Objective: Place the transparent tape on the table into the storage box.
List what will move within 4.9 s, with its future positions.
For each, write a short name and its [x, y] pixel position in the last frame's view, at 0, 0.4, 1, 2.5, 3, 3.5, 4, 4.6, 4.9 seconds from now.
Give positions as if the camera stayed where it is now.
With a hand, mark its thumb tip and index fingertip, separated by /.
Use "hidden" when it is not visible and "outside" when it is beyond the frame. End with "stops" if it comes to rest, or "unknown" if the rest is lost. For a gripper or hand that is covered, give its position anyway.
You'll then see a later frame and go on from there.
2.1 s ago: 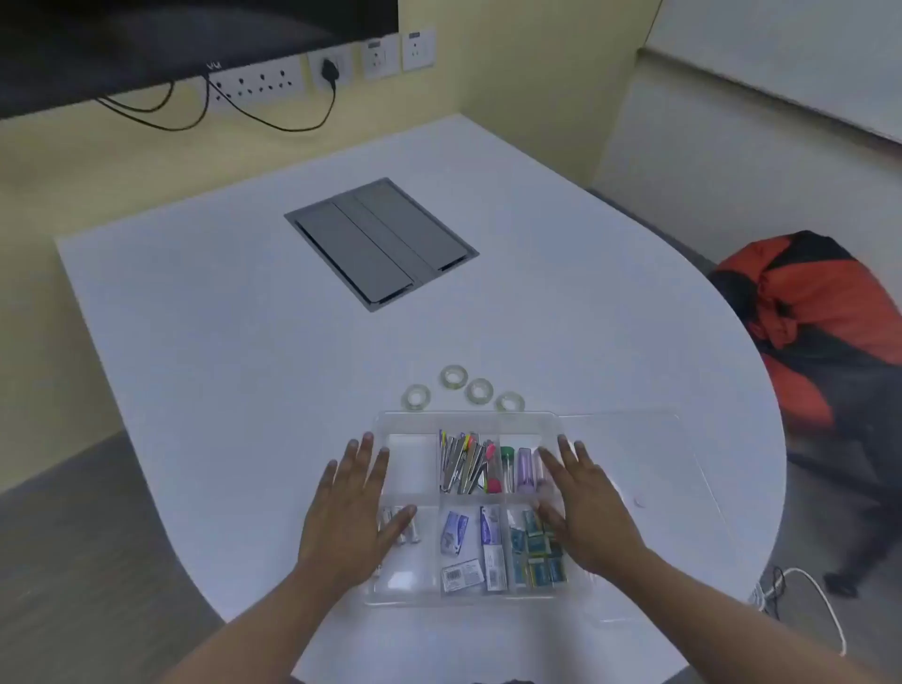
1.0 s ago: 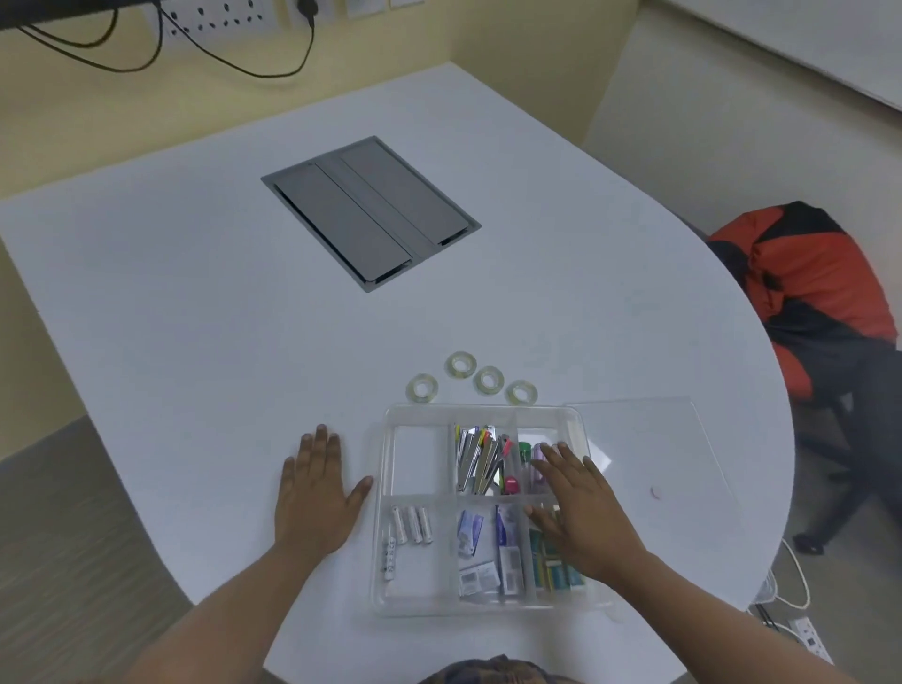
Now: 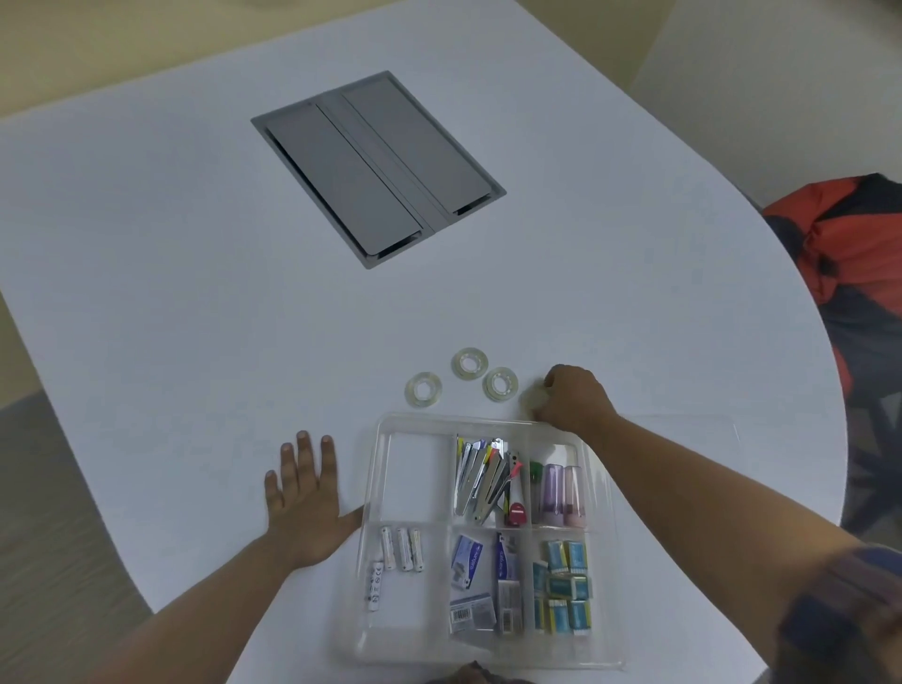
transparent tape roll: [534, 399] [531, 402] [522, 368] [422, 500] stops
transparent tape roll: [500, 384] [500, 384] [500, 384] [499, 379] [502, 379] [442, 451] [425, 474] stops
left hand: [374, 502]/[313, 440] [376, 502]/[315, 441] [372, 506]/[317, 440] [372, 521]/[324, 438] [371, 522]/[322, 439] [372, 521]/[319, 438] [375, 519]/[320, 437] [345, 465]/[318, 436] [411, 384]/[398, 363]
right hand: [539, 413]/[549, 391] [547, 400]/[550, 387] [508, 376]/[531, 361] [487, 389]/[494, 359] [494, 396]/[506, 364] [435, 473]/[439, 442] [435, 510]/[436, 494] [482, 465]/[498, 414] [483, 467]/[504, 412]

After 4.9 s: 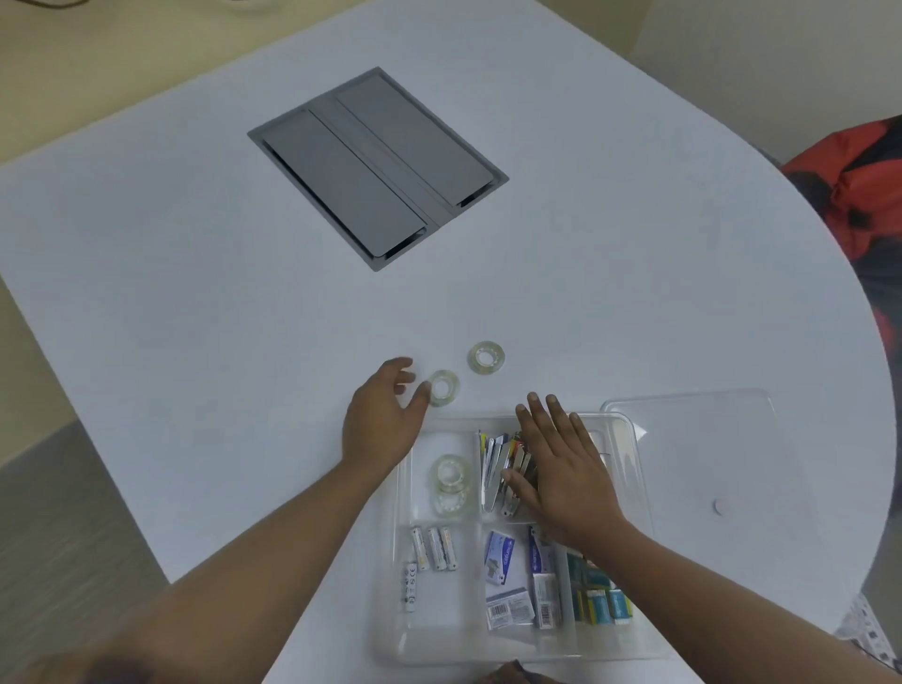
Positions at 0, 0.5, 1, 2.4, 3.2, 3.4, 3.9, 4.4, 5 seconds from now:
transparent tape roll: [441, 386] [445, 380] [435, 455] [425, 497] stops
transparent tape roll: [486, 357] [486, 357] [486, 357] [491, 358] [453, 457] [452, 467] [449, 467] [444, 468] [424, 449]
left hand: [427, 385]/[412, 365] [445, 395]/[436, 371] [457, 467]/[435, 427] [480, 369]/[486, 352] [461, 479]/[458, 464] [422, 481]/[409, 453] [395, 528]/[341, 468] [396, 530]/[346, 468] [396, 536]/[350, 467]
right hand: [507, 462]/[524, 404] [511, 463]/[524, 406] [510, 462]/[524, 405] [513, 460]/[525, 404] [511, 460]/[523, 405] [507, 461]/[521, 405] [478, 482]/[463, 460] [465, 483]/[461, 480] [472, 474]/[456, 475]

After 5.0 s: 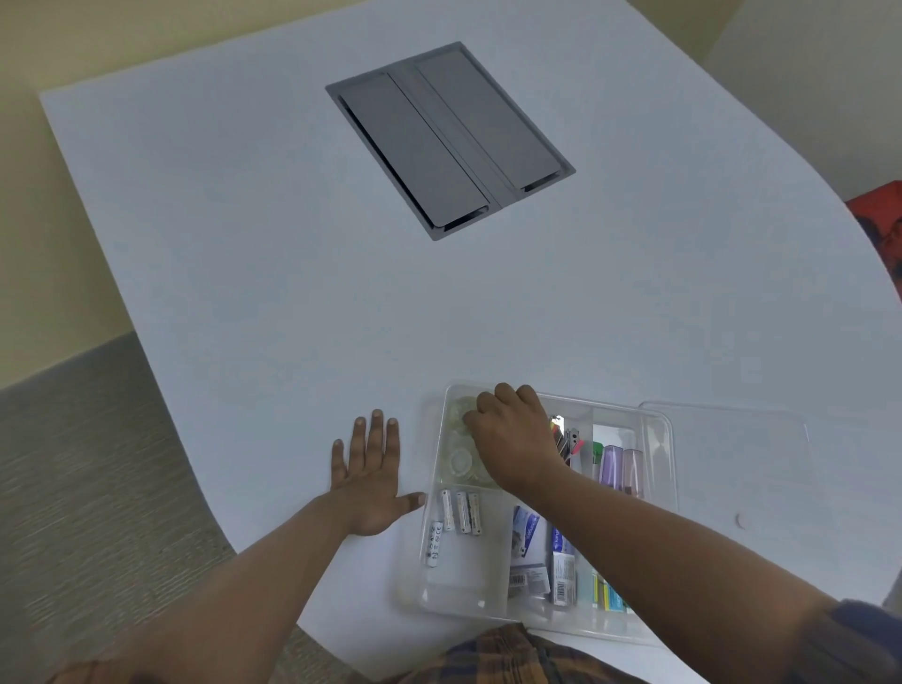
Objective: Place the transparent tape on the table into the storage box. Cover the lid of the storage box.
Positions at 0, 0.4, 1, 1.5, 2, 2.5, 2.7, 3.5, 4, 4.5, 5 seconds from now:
transparent tape roll: [459, 461] [459, 461] [471, 461] [486, 465] stops
clear plastic lid: [741, 519] [741, 519] [741, 519] [741, 519] [741, 519] [741, 519] [741, 519] [766, 497] [790, 382] [620, 480] [553, 508]
left hand: [424, 494]/[389, 421] [424, 495]/[391, 421] [424, 494]/[389, 421] [425, 494]/[390, 421] [425, 492]/[389, 420] [425, 486]/[384, 418] [412, 439]/[395, 411] [710, 527]/[688, 476] [713, 397]/[713, 355] [512, 405]/[515, 369] [459, 474]/[434, 415]
right hand: [510, 447]/[494, 444] [496, 429]/[490, 420] [492, 446]/[487, 427] [494, 446]/[492, 430] [496, 454]/[492, 437] [605, 496]/[604, 481] [714, 562]/[693, 541] [725, 616]/[728, 624] outside outside [671, 473]/[686, 436]

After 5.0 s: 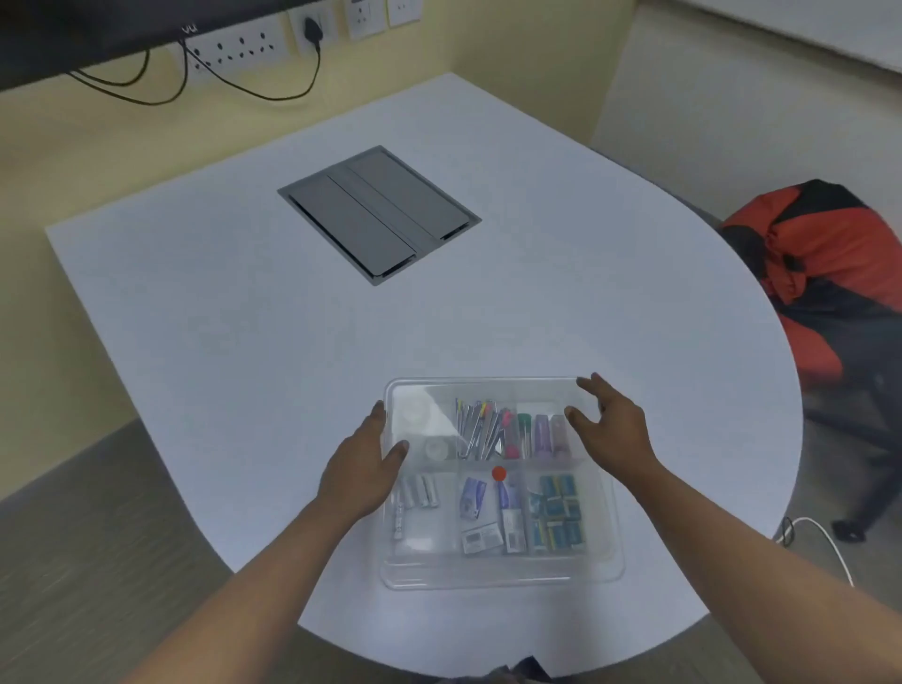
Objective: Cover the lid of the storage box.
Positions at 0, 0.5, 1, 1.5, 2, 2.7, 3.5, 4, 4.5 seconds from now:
clear plastic lid: [499, 474] [502, 487] [497, 465] [497, 465] [494, 457] [490, 462] [493, 435] [493, 430] [491, 426]
clear compartment storage box: [493, 489] [493, 489] [493, 489] [493, 470] [493, 465] [490, 467] [493, 440] [494, 434] [493, 428]
left hand: [402, 438]/[378, 400] [418, 497]/[398, 444] [433, 482]/[402, 427] [407, 463]/[396, 443] [412, 458]/[390, 440] [405, 462]/[397, 433] [417, 521]/[404, 396] [412, 449]/[410, 343] [409, 445]/[415, 343]
right hand: [571, 411]/[579, 383] [555, 505]/[570, 460] [543, 476]/[562, 428] [597, 455]/[593, 441] [603, 448]/[597, 436] [591, 461]/[594, 482] [577, 525]/[568, 400] [555, 449]/[574, 346] [554, 445]/[569, 343]

